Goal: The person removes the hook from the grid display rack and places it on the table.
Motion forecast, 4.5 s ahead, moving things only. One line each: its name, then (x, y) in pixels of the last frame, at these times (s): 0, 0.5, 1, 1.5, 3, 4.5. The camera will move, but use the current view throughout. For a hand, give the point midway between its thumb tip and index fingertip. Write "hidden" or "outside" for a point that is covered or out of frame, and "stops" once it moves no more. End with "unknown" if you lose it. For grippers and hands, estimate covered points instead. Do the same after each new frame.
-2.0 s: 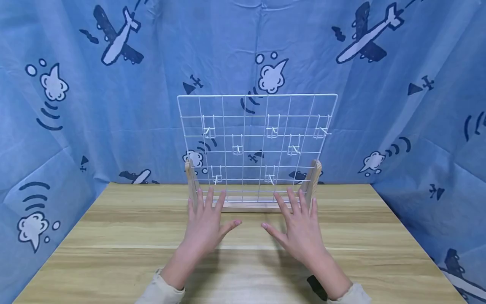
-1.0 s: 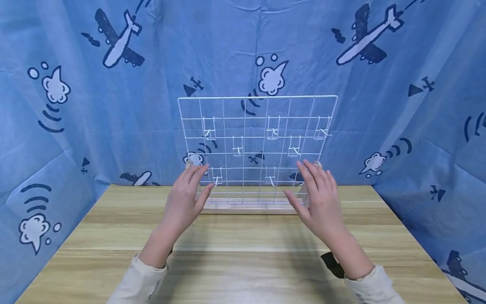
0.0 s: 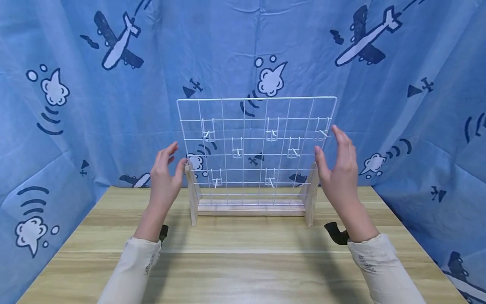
white wire hook: (322, 133) (322, 133) (322, 132) (321, 130) (326, 130) (310, 171)
left hand: (190, 151) (194, 156) (198, 161) stops
right hand: (333, 138) (334, 133) (332, 132) (331, 132) (337, 135) (321, 181)

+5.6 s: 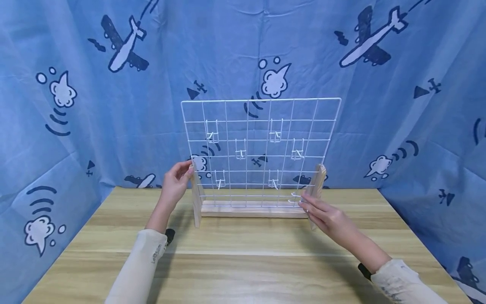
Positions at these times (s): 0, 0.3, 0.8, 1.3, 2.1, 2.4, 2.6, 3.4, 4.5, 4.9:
white wire hook: (298, 199) (298, 205) (295, 220) (294, 226) (294, 226) (294, 227) (295, 228) (296, 229) stops
right hand: (312, 210) (312, 215) (310, 227) (308, 231) (308, 232) (307, 235) (308, 239) (307, 243) (310, 214) (313, 194)

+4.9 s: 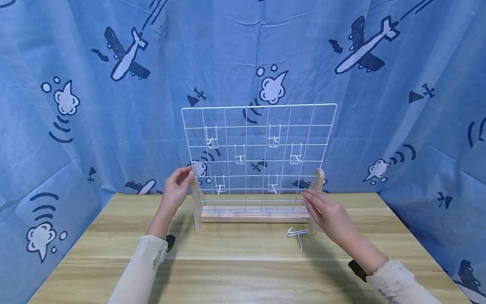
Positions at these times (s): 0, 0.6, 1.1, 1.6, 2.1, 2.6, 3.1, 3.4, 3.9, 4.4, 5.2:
white wire hook: (295, 157) (295, 157) (295, 157) (295, 157) (295, 157) (294, 155) (296, 152) (297, 153) (300, 159) (297, 174) (293, 187)
right hand: (311, 197) (314, 174) (308, 163) (304, 159) (304, 159) (303, 158) (305, 155) (306, 156) (309, 163) (306, 177) (302, 191)

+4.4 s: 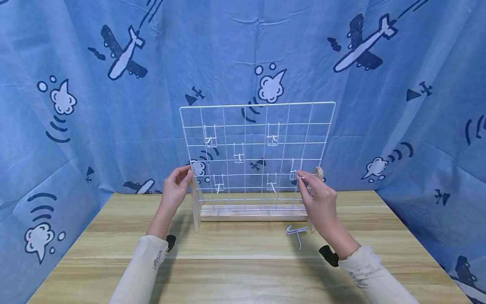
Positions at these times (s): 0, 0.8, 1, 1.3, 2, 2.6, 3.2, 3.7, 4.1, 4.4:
white wire hook: (296, 172) (291, 186) (291, 188) (287, 193) (277, 202) (270, 211) (265, 219) (267, 223) stops
right hand: (305, 175) (301, 190) (300, 192) (297, 198) (288, 208) (283, 216) (278, 224) (278, 228) stops

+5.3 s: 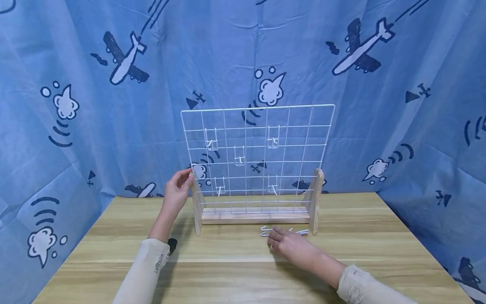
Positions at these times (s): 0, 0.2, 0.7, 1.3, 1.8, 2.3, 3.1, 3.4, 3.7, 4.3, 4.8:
right hand: (279, 244) (279, 246) (278, 249) (279, 250) (279, 245) (276, 227) (285, 201) (286, 196) (282, 194) (282, 192) (281, 190)

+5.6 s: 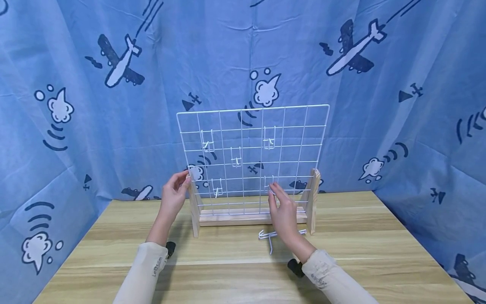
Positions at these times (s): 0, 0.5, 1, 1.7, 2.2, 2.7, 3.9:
white wire hook: (270, 187) (270, 184) (268, 184) (259, 189) (251, 196) (246, 205) (239, 223)
right hand: (277, 188) (277, 186) (276, 186) (269, 192) (262, 201) (258, 211) (255, 227)

